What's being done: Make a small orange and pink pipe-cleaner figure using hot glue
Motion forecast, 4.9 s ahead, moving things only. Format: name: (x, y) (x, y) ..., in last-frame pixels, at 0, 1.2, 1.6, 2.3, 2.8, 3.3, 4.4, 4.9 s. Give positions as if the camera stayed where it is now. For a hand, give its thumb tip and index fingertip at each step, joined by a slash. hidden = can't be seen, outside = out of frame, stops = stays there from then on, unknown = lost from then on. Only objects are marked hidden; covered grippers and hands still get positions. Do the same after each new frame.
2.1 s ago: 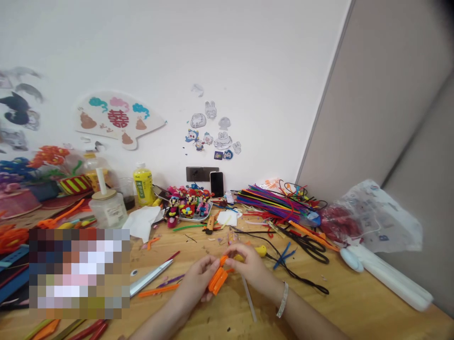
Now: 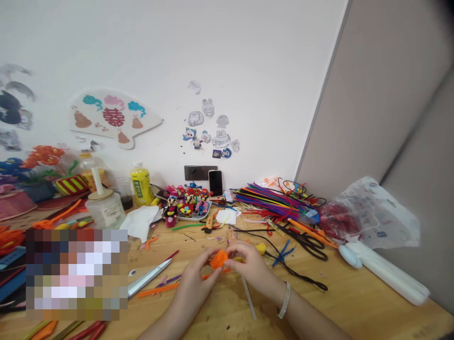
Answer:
left hand: (220, 267)/(220, 251) (219, 266)/(223, 249) (219, 267)/(223, 255) (219, 266)/(224, 259) (220, 269)/(228, 262) (223, 267)/(220, 243) (217, 258)/(215, 250) (218, 260)/(218, 261)
right hand: (225, 262)/(225, 258) (220, 261)/(220, 259) (220, 263)/(220, 265) (220, 263)/(219, 265) (220, 263)/(221, 269) (223, 262)/(219, 250) (221, 265)/(225, 259) (220, 264)/(225, 259)

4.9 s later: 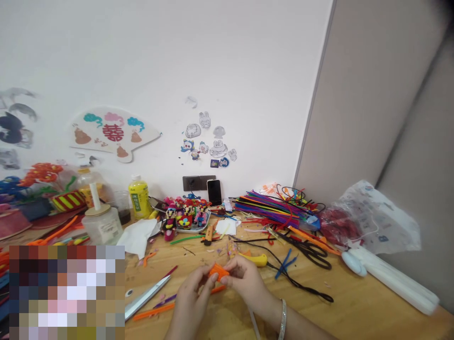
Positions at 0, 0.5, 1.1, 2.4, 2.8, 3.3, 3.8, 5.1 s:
right hand: (220, 279)/(226, 273) (225, 273)/(223, 266) (223, 272)/(221, 266) (225, 271)/(224, 267) (228, 266)/(224, 261) (234, 259)/(233, 264) (226, 269)/(223, 263) (224, 271)/(226, 270)

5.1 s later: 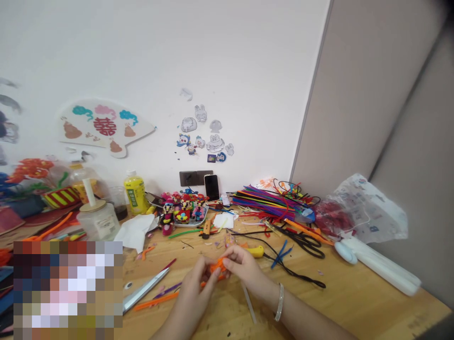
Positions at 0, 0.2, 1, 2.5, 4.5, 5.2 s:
left hand: (220, 269)/(218, 274) (221, 269)/(224, 267) (219, 276)/(222, 279) (219, 275)/(219, 284) (222, 271)/(224, 287) (220, 273)/(221, 283)
right hand: (222, 263)/(223, 262) (222, 266)/(220, 265) (216, 279)/(215, 270) (223, 271)/(219, 265) (222, 269)/(219, 270) (219, 265)/(219, 267)

